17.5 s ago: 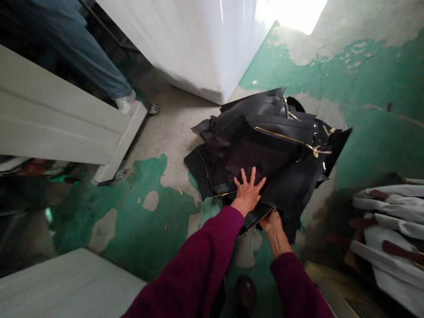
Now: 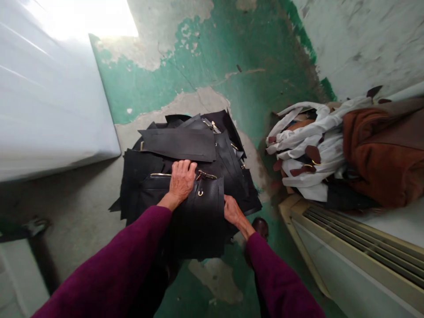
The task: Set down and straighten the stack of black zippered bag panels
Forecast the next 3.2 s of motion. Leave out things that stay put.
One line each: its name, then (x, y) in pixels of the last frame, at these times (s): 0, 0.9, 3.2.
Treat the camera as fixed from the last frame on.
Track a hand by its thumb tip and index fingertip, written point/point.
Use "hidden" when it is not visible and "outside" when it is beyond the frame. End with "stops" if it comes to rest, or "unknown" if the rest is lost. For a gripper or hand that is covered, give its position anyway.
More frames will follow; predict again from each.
stack of black zippered bag panels: (187, 181) (187, 184) (180, 192)
left hand: (195, 172)/(197, 168) (191, 172)/(193, 167) (113, 182)/(116, 185)
right hand: (218, 199)/(219, 199) (245, 176)/(244, 179) (214, 188)/(220, 192)

